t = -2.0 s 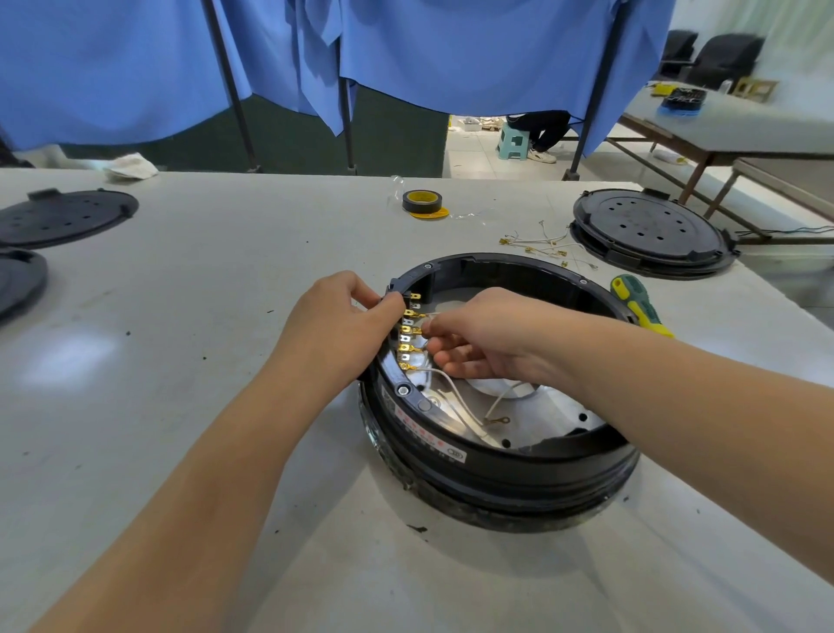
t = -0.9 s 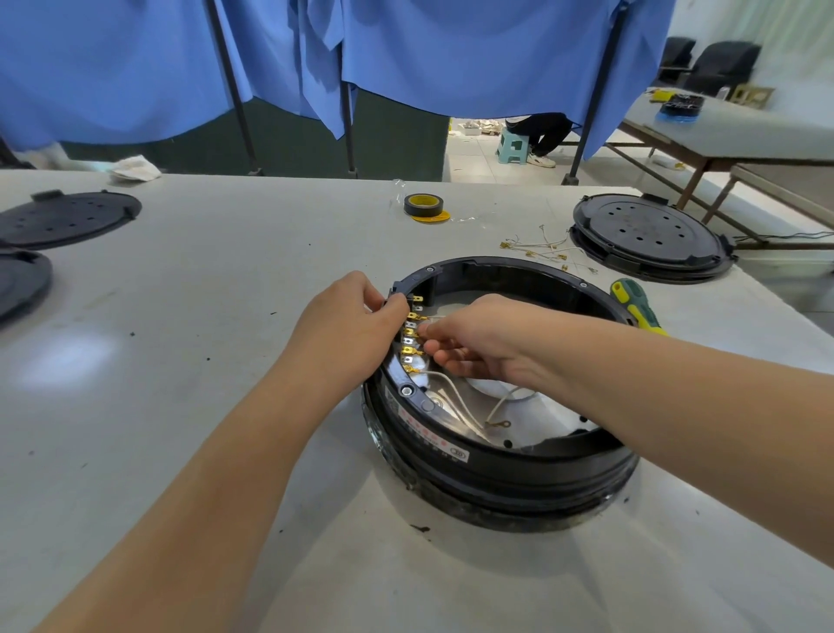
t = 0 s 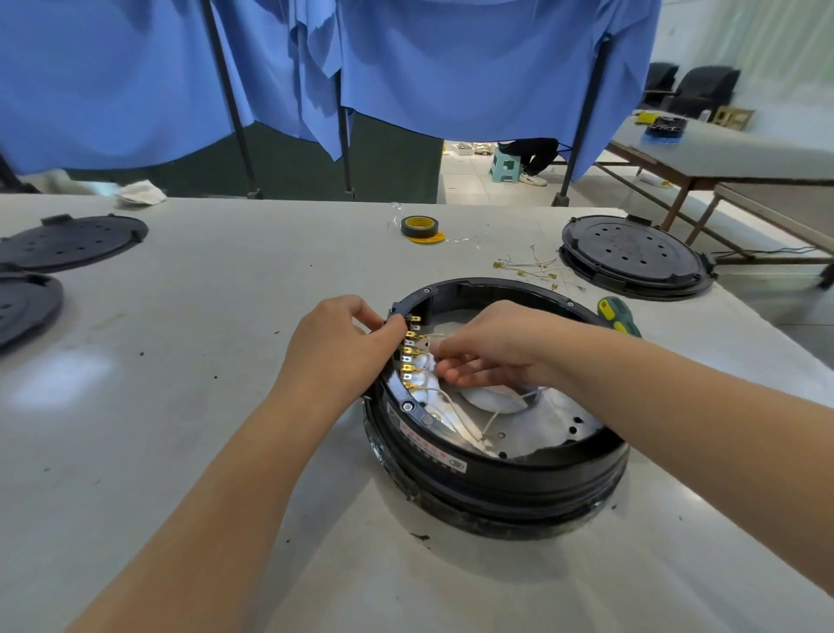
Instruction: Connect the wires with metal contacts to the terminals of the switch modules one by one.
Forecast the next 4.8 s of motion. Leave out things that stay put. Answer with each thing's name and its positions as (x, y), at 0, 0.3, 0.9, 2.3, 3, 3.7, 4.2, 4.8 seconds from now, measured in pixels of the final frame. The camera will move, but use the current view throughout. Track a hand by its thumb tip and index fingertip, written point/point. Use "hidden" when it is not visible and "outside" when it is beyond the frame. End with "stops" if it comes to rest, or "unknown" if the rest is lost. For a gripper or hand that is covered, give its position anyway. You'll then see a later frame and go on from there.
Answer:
branched white wire with several brass contacts: (525, 270) (525, 270) (525, 270) (535, 224) (458, 252) (465, 301) (452, 322) (445, 360)
left hand: (402, 313)/(385, 332) (401, 312)/(384, 296) (435, 283)/(435, 285) (434, 284)/(435, 288) (429, 216)/(432, 236) (453, 273)/(455, 290) (446, 281)/(449, 291) (411, 304)/(405, 302)
right hand: (425, 352)/(433, 364) (512, 305)/(508, 308) (551, 285)/(551, 286) (532, 244)/(539, 246) (443, 265)/(462, 273) (472, 243)/(478, 249) (447, 285)/(453, 291) (436, 331)/(451, 343)

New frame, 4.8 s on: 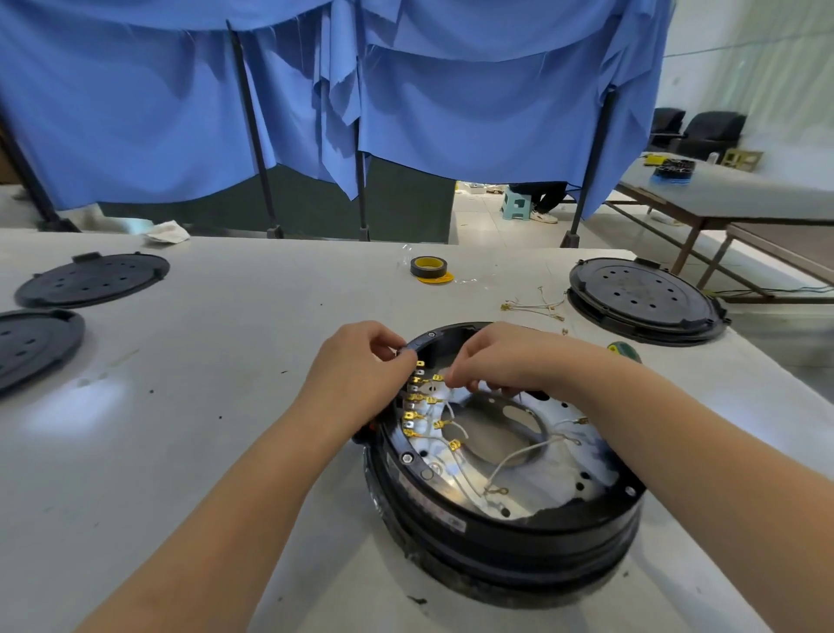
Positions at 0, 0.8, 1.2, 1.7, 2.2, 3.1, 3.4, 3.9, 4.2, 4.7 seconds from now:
branched white wire with several brass contacts: (448, 405) (440, 403) (437, 403) (436, 401) (435, 401) (430, 408) stops
left hand: (414, 347)/(409, 345) (393, 373)/(393, 337) (392, 372)/(392, 335) (393, 371)/(393, 336) (392, 372)/(393, 338) stops
right hand: (439, 375)/(454, 388) (432, 373)/(433, 376) (431, 373)/(432, 378) (424, 370)/(426, 375) (424, 371)/(426, 375) (412, 399)/(424, 399) (417, 396)/(426, 395) stops

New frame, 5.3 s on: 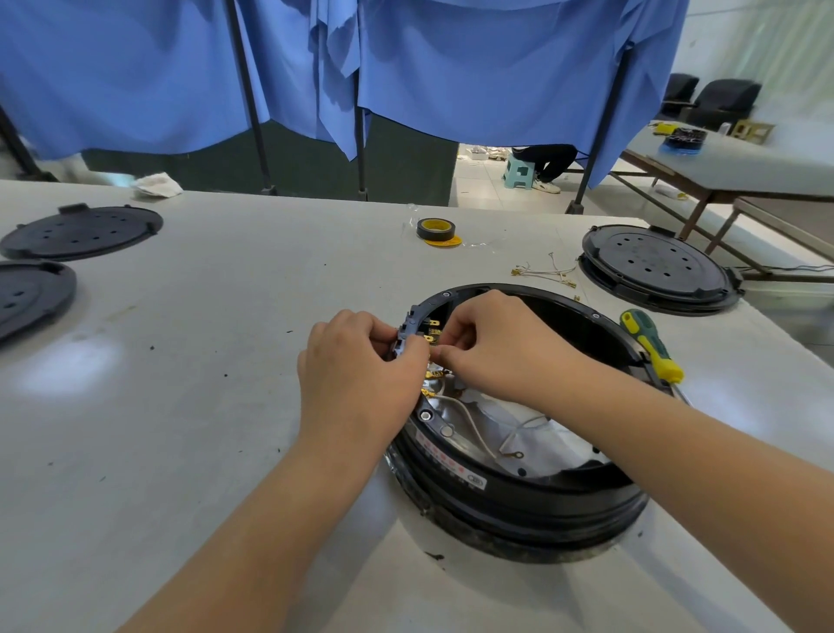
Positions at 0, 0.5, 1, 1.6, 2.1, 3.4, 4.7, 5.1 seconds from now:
branched white wire with several brass contacts: (443, 369) (442, 370) (444, 373) (444, 374) (443, 375) (435, 376) (435, 376) (432, 385)
left hand: (414, 331)/(403, 342) (412, 330)/(402, 339) (412, 333)/(403, 320) (409, 330)/(409, 319) stops
right hand: (428, 348)/(437, 358) (425, 347)/(430, 352) (431, 375)/(424, 376) (436, 370)/(437, 372) (431, 363)/(434, 370) (429, 362)/(434, 368) (430, 366)/(430, 363) (416, 398)/(434, 391)

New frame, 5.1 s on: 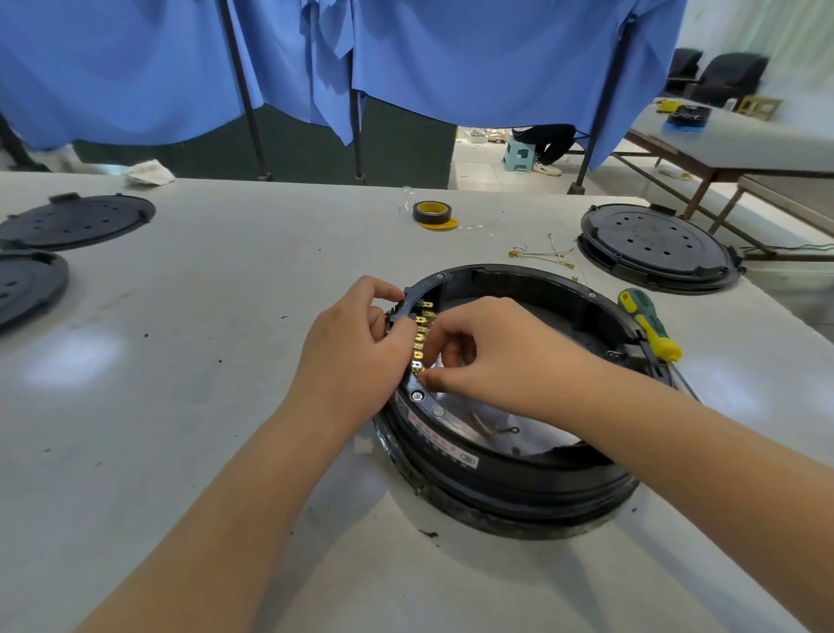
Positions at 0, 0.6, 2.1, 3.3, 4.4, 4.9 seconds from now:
branched white wire with several brass contacts: (426, 367) (427, 367) (422, 362) (429, 343) stops
left hand: (397, 315)/(403, 301) (399, 315)/(404, 300) (401, 314)/(404, 298) (405, 320)/(421, 280) (394, 322)/(410, 295) (396, 320)/(412, 294)
right hand: (409, 379)/(427, 372) (421, 375)/(430, 370) (410, 364)/(427, 362) (576, 278)/(570, 290) (552, 252)/(550, 250) (572, 268)/(569, 277)

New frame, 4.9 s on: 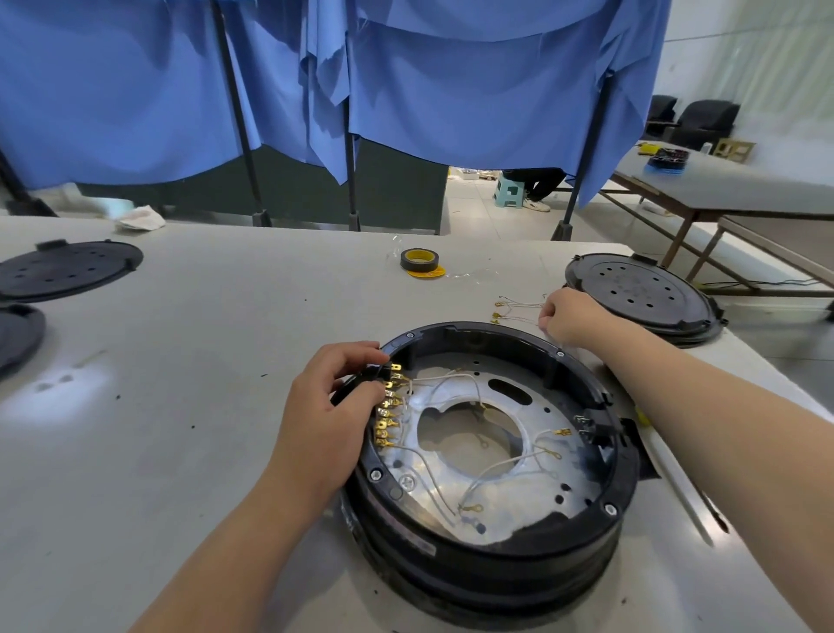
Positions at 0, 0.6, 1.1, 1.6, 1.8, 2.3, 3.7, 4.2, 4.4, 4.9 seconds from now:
white wire with brass contacts: (532, 305) (547, 286) (439, 347) (460, 375) (452, 379) (454, 384) (434, 386) stops
left hand: (375, 386)/(390, 362) (374, 384)/(390, 363) (417, 362)/(414, 358) (411, 380)/(411, 395) (414, 388)/(414, 399) (389, 369)/(401, 350) (374, 379)/(372, 338) stops
right hand: (556, 321)/(554, 330) (563, 280)/(550, 291) (467, 344)/(450, 350) (481, 369)/(471, 381) (463, 382)/(448, 384) (416, 366)/(417, 373) (401, 366)/(399, 368) (400, 364)/(402, 370) (402, 363)/(397, 366) (397, 363)/(392, 369)

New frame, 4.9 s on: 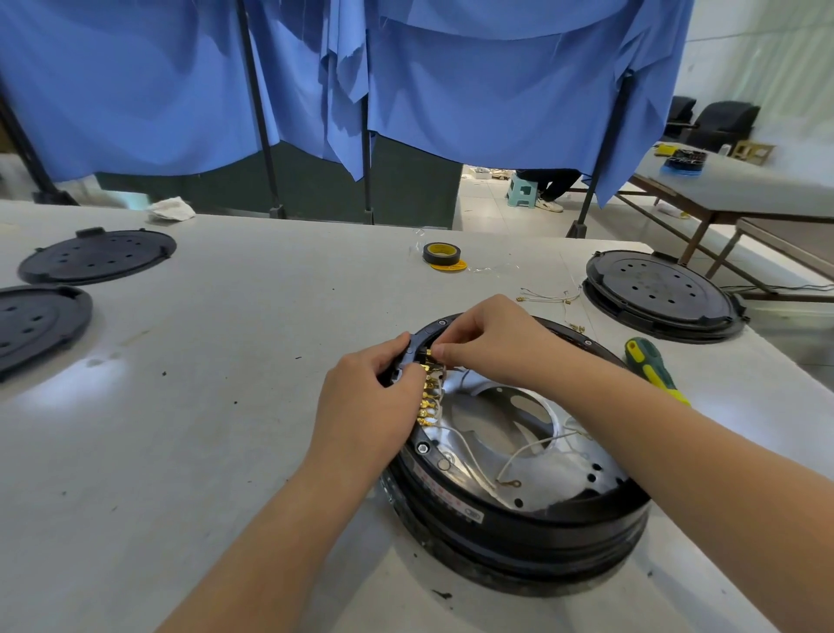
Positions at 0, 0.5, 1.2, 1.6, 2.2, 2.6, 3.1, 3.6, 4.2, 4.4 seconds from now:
white wire with brass contacts: (464, 371) (478, 357) (478, 357) (478, 357) (478, 357) (478, 357) hidden hidden hidden hidden
white wire with brass contacts: (543, 300) (543, 300) (531, 298) (525, 297) (525, 298) (529, 298) (454, 360) (473, 394) (473, 400) (474, 401)
right hand: (430, 347)/(426, 353) (540, 304)/(543, 305) (525, 318)/(519, 317) (528, 318)/(525, 315) (535, 317)/(530, 321) (533, 315)/(532, 319) (443, 338)/(446, 339) (433, 372)/(430, 366) (429, 370)/(430, 374) (425, 370)/(427, 373)

